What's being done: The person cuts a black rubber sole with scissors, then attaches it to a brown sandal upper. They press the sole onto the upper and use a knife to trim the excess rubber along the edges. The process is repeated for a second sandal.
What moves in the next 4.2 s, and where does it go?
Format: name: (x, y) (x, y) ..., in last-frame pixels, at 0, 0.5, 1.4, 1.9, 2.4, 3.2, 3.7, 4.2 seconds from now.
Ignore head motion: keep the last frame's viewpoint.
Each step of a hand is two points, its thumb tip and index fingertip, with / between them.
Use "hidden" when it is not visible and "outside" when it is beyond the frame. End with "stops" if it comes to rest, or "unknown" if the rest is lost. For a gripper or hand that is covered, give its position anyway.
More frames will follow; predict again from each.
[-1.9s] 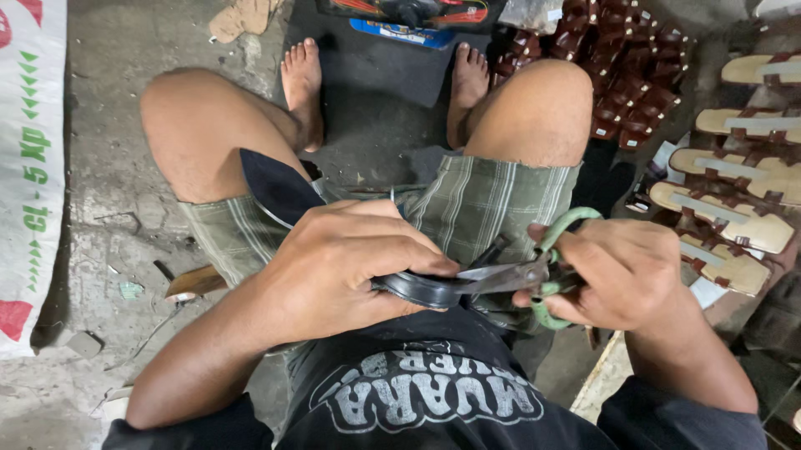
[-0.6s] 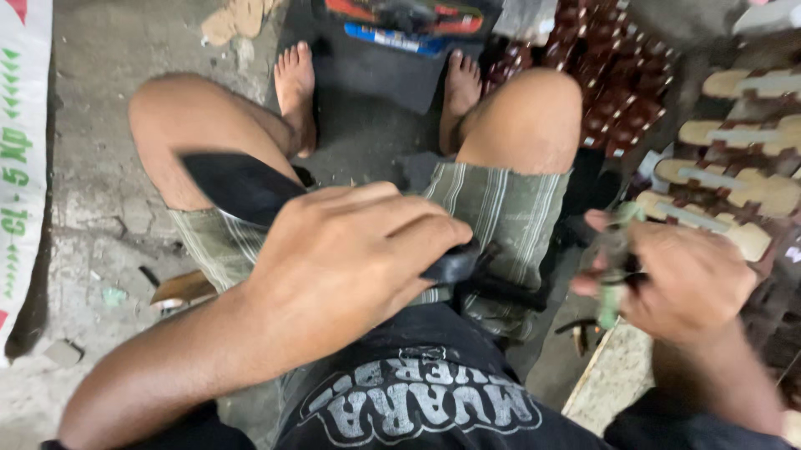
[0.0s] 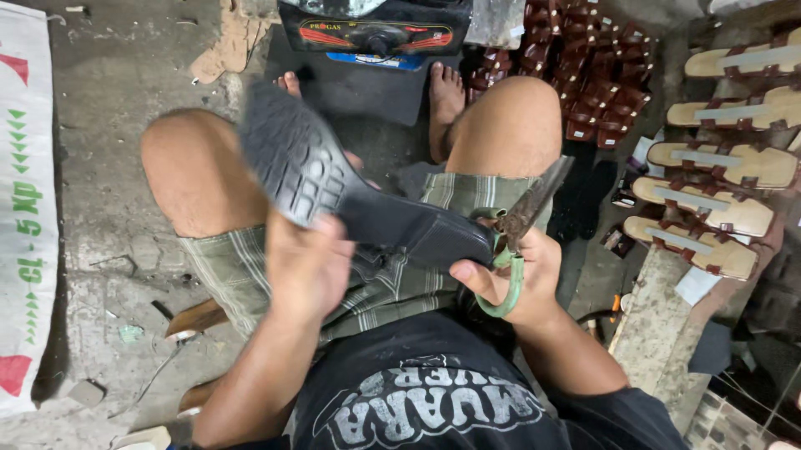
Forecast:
green-handled scissors: (513, 230) (498, 244) (514, 284) (507, 304) (534, 281) (519, 295) (512, 302) (537, 289)
black rubber sole: (363, 200) (321, 223) (393, 285) (407, 306) (418, 289) (297, 219) (419, 297) (446, 288)
left hand: (355, 214)/(333, 155) (298, 209)/(298, 180) (411, 296)/(428, 274) (406, 316)/(445, 288) (428, 304)/(426, 278) (430, 306)/(417, 283) (438, 315)/(436, 287) (455, 313)/(447, 272)
right hand: (460, 270)/(476, 229) (471, 270)/(490, 236) (513, 310)/(520, 255) (512, 338)/(527, 278) (515, 313)/(542, 268) (538, 321)/(559, 277) (516, 334)/(533, 276) (523, 335)/(515, 277)

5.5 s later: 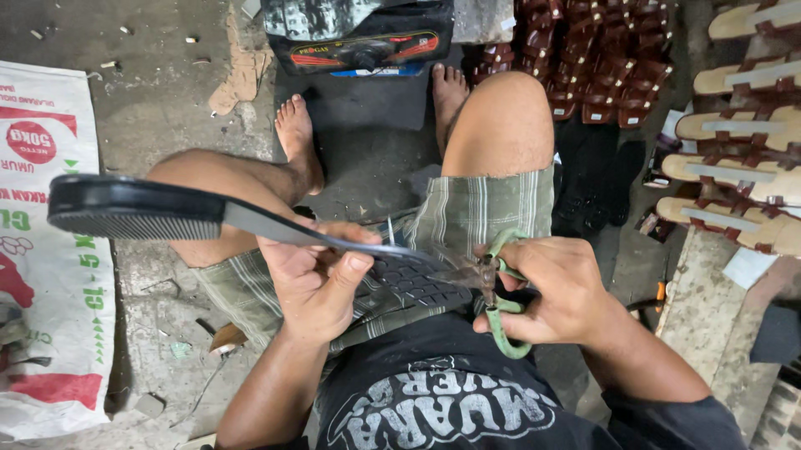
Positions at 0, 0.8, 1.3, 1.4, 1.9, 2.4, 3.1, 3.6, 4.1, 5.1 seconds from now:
green-handled scissors: (488, 278) (528, 270) (487, 29) (476, 10) (488, 6) stops
black rubber sole: (263, 228) (310, 219) (305, 191) (310, 173) (286, 3) outside outside outside hidden hidden
brown strapped sandal upper: (732, 225) (732, 225) (732, 225) (732, 225) (732, 225) (732, 225) (732, 225) (732, 225) (760, 204) (499, 8)
left hand: (365, 257)/(308, 221) (365, 268)/(329, 217) (336, 216)/(325, 184) (333, 203)/(322, 175) (265, 39)/outside outside outside outside (339, 31)/(327, 16) outside
right hand: (476, 326)/(492, 254) (498, 290)/(516, 252) (488, 51)/(512, 38) (479, 36)/(498, 21) (422, 121)/(415, 54) outside outside unknown

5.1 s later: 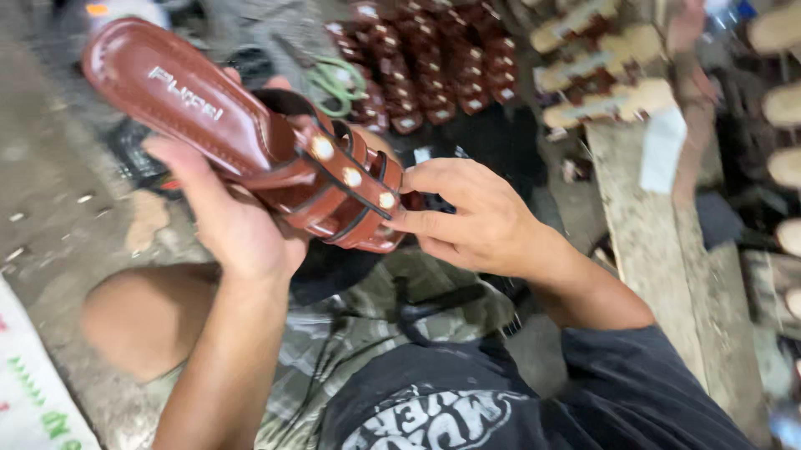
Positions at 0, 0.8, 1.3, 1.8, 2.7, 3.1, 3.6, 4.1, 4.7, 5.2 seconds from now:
black rubber sole: hidden (427, 234) (427, 234) (427, 234) (559, 149) (444, 288) (408, 325) (407, 324) (407, 330) (386, 263)
brown strapped sandal upper: (250, 138) hidden hidden (202, 70) (298, 321) (292, 340) (231, 389) (231, 389) (315, 373) (294, 255)
left hand: (154, 162)/(233, 95) (271, 172)/(222, 138) (262, 165)/(217, 131) (145, 141)/(74, 120) (288, 278)/(273, 245) (244, 312)/(278, 256) (164, 416)/(287, 289) (221, 396)/(281, 294) (294, 354)/(294, 298) (253, 347)/(205, 300)

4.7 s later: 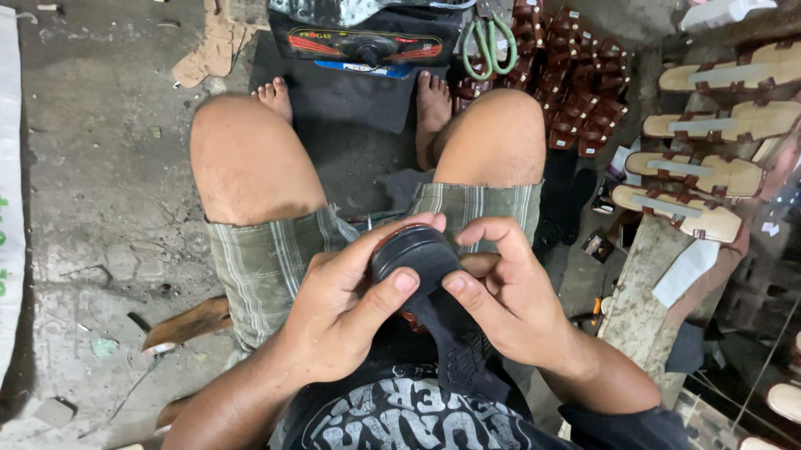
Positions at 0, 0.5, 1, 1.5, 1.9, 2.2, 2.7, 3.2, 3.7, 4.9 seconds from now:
black rubber sole: (441, 300) (450, 230) (467, 257) (468, 255) (483, 246) (478, 247) (490, 298) (498, 337) (483, 327) (428, 329)
brown strapped sandal upper: (408, 300) (448, 177) (441, 217) (447, 221) (456, 216) (467, 215) (470, 258) (477, 282) (474, 277) (463, 279)
left hand: (411, 273)/(424, 218) (341, 242)/(310, 168) (440, 293)/(415, 253) (436, 289)/(411, 282) (443, 275)/(402, 227) (444, 264)/(430, 250) (469, 301)/(479, 275) (484, 334)/(495, 312) (478, 329)/(475, 302) (471, 319)/(466, 294)
right hand: (454, 282)/(463, 242) (536, 242)/(543, 222) (504, 217)/(514, 205) (502, 229)/(517, 212) (514, 233)/(534, 211) (500, 235)/(518, 208) (518, 296)/(518, 276) (526, 334)/(529, 308) (518, 327)/(524, 294) (525, 305)/(546, 272)

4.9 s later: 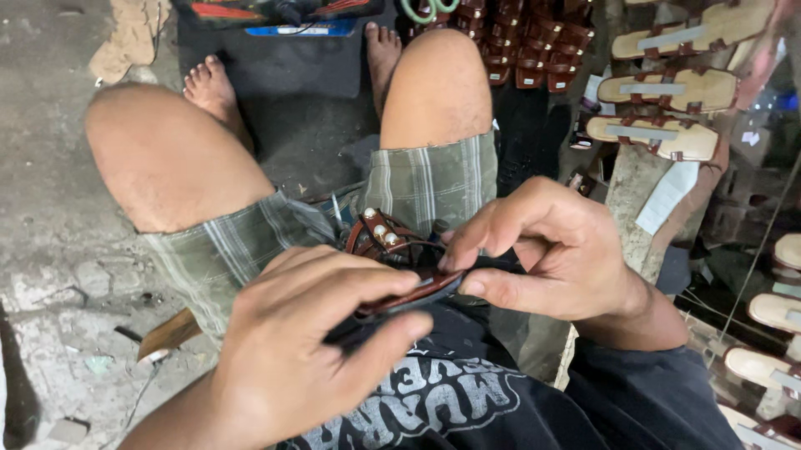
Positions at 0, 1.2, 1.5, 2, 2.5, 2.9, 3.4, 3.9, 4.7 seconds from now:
black rubber sole: (398, 312) (312, 261) (346, 210) (367, 184) (390, 178) (400, 180) (489, 223) (450, 233) (267, 209)
brown strapped sandal upper: (400, 269) (342, 223) (339, 245) (275, 214) (265, 204) (385, 198) (514, 351) (513, 202) (297, 238)
left hand: (414, 313)/(401, 288) (205, 225)/(201, 208) (201, 198)/(176, 172) (423, 204)/(418, 171) (417, 198)/(412, 182) (432, 196)/(422, 163) (487, 323)/(494, 265) (433, 346)/(403, 295) (272, 273)/(124, 227)
right hand: (476, 284)/(492, 245) (431, 298)/(429, 227) (439, 220)/(447, 184) (430, 201)/(443, 162) (443, 199)/(446, 166) (455, 197)/(448, 162) (562, 368)/(568, 320) (461, 353)/(452, 294) (449, 222)/(449, 194)

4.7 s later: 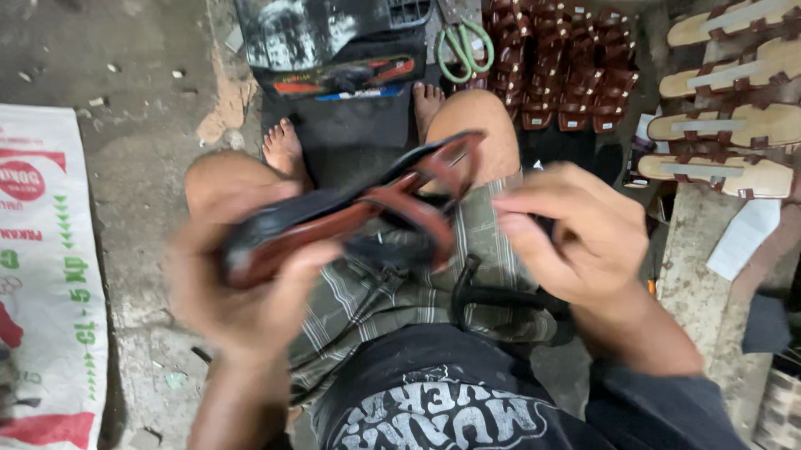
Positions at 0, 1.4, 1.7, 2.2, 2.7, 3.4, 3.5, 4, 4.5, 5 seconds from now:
black rubber sole: (344, 196) (409, 288) (395, 267) (392, 260) (404, 247) (423, 169) (425, 158) (395, 264) (403, 262) (400, 259)
brown strapped sandal upper: (363, 219) (410, 313) (404, 294) (401, 289) (408, 272) (404, 198) (406, 199) (373, 268) stops
black-handled cobbler's hammer: (503, 297) (536, 327) (505, 305) (490, 305) (560, 232) (497, 271) (497, 282) (479, 336) (480, 329) (479, 320)
left hand: (343, 245)/(257, 198) (442, 317)/(419, 268) (429, 305)/(403, 248) (423, 304)/(392, 242) (358, 273)/(347, 249) (408, 281)/(395, 234) (378, 290)/(332, 195) (400, 339)/(349, 212) (404, 353)/(350, 219) (408, 336)/(356, 233)
right hand: (485, 226)/(485, 203) (455, 316)/(457, 298) (444, 299)/(450, 286) (436, 292)/(439, 281) (518, 219)/(528, 205) (441, 282)/(452, 236) (441, 279)/(456, 241) (443, 342)/(442, 322) (441, 337)/(441, 323) (439, 337)/(435, 324)

